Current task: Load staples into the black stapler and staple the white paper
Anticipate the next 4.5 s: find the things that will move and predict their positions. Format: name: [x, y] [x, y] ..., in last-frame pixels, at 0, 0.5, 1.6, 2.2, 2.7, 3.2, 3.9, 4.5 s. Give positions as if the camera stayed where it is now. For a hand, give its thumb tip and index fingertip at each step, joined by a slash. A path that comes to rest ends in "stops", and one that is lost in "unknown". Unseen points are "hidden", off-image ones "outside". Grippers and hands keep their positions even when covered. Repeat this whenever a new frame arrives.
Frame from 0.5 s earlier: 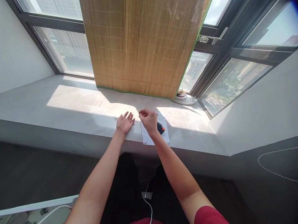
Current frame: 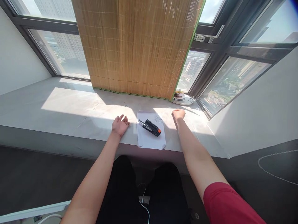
black stapler: [152, 128] [152, 128] [152, 128] [153, 127] [157, 125] [158, 125] [161, 124] [152, 126]
strip of staples: hidden hidden [136, 119] [142, 120] [144, 124] [145, 125] hidden hidden
right hand: [173, 113]/[172, 112] [171, 123]/[170, 123] [172, 123]/[170, 123] [153, 132]/[151, 125] [158, 127]/[156, 122] [158, 127]/[157, 122] [161, 124]/[159, 120] [154, 128]/[152, 123]

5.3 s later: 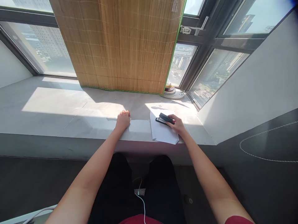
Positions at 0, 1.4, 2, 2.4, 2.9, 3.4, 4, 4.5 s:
black stapler: [165, 119] [172, 118] [168, 120] stops
white paper: [163, 127] [143, 127] [144, 130] [147, 131] [145, 127] [149, 130] stops
left hand: [126, 117]/[129, 116] [147, 118]/[149, 117] [159, 123]/[159, 119] [161, 123]/[162, 117] [155, 121]/[159, 124] [157, 123]/[162, 123] stops
right hand: [166, 122]/[166, 118] [170, 119]/[169, 113] [169, 120]/[166, 112] [168, 120]/[165, 111] [169, 119]/[166, 111] [170, 119]/[166, 111] [169, 120]/[164, 112] [169, 120]/[163, 113]

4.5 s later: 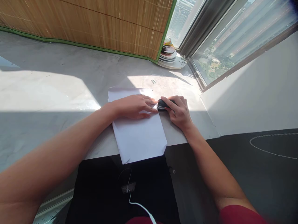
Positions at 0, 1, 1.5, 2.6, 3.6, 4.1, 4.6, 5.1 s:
black stapler: [165, 105] [172, 101] [168, 100] [75, 103] [75, 103] [75, 103] [75, 103] [69, 100]
white paper: [137, 125] [137, 125] [130, 121] stops
left hand: [150, 116]/[159, 117] [149, 116]/[158, 114] [115, 79]/[120, 76] [33, 100]/[30, 94] [29, 101]/[29, 92] [18, 97]/[31, 93] [15, 96]/[29, 93] [8, 95]/[28, 94]
right hand: [168, 108]/[160, 97] [174, 103]/[171, 91] [172, 101]/[170, 90] [179, 104]/[173, 106] [111, 86]/[109, 78] [92, 67]/[96, 72] [133, 85]/[138, 91] [70, 113]/[66, 104]

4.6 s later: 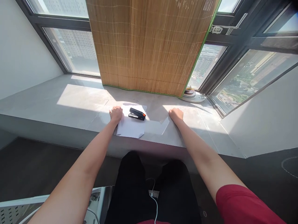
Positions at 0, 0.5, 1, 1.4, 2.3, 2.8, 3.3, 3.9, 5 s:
black stapler: [137, 114] [135, 113] [169, 118] [171, 118] [170, 120] [170, 120] [169, 120] [141, 117] [162, 119]
left hand: [120, 109]/[121, 109] [119, 108]/[121, 109] [120, 110]/[121, 109] [148, 120]/[151, 119] [155, 123]/[156, 119] [155, 125]/[156, 117] [154, 119]/[154, 114] [128, 110]/[138, 107] [127, 107]/[137, 102]
right hand: [167, 109]/[169, 113] [136, 118]/[136, 114] [169, 123]/[170, 117] [173, 119]/[174, 118] [182, 117]/[179, 117] [182, 117]/[179, 124] [171, 121]/[171, 118] [146, 120]/[140, 117] [159, 120]/[162, 114]

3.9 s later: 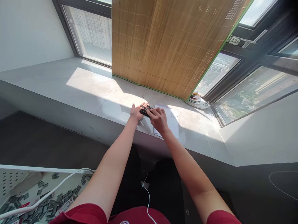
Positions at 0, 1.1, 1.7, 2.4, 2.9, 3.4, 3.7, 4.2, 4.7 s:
black stapler: [146, 111] [165, 117] [168, 119] stops
strip of staples: hidden [140, 109] [168, 110] [196, 111] [193, 111] [190, 112] [190, 112] hidden hidden
left hand: [134, 103]/[144, 101] [135, 99]/[144, 97] [137, 102]/[142, 100] [140, 103]/[141, 102] [140, 103]/[140, 102] [145, 105]/[144, 101] [149, 99]/[150, 96] [144, 108]/[146, 111] [144, 112]/[149, 112]
right hand: [151, 114]/[146, 111] [163, 117]/[167, 112] [143, 109]/[140, 110] [195, 113]/[193, 113] [191, 115]/[188, 114] [184, 118]/[184, 118] [184, 118]/[184, 118] [184, 118]/[184, 118] [180, 121]/[178, 121]

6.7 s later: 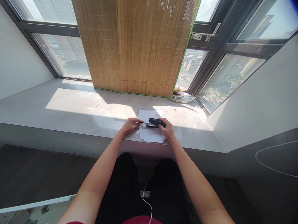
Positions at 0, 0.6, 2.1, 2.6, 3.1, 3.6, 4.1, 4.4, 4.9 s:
black stapler: [156, 123] [150, 127] [173, 120] [171, 120] [171, 120] [171, 121] [171, 121] [173, 120] [174, 119]
white paper: [152, 127] [152, 127] [155, 132] stops
left hand: [141, 124]/[144, 123] [142, 128]/[144, 123] [157, 112]/[156, 112] [161, 124]/[165, 125] stops
right hand: [158, 124]/[157, 120] [150, 128]/[150, 123] [172, 122]/[171, 114] [175, 121]/[169, 114] [174, 121]/[168, 114] [174, 123]/[167, 115] [171, 124]/[164, 117] [177, 121]/[172, 114] [177, 122]/[174, 113]

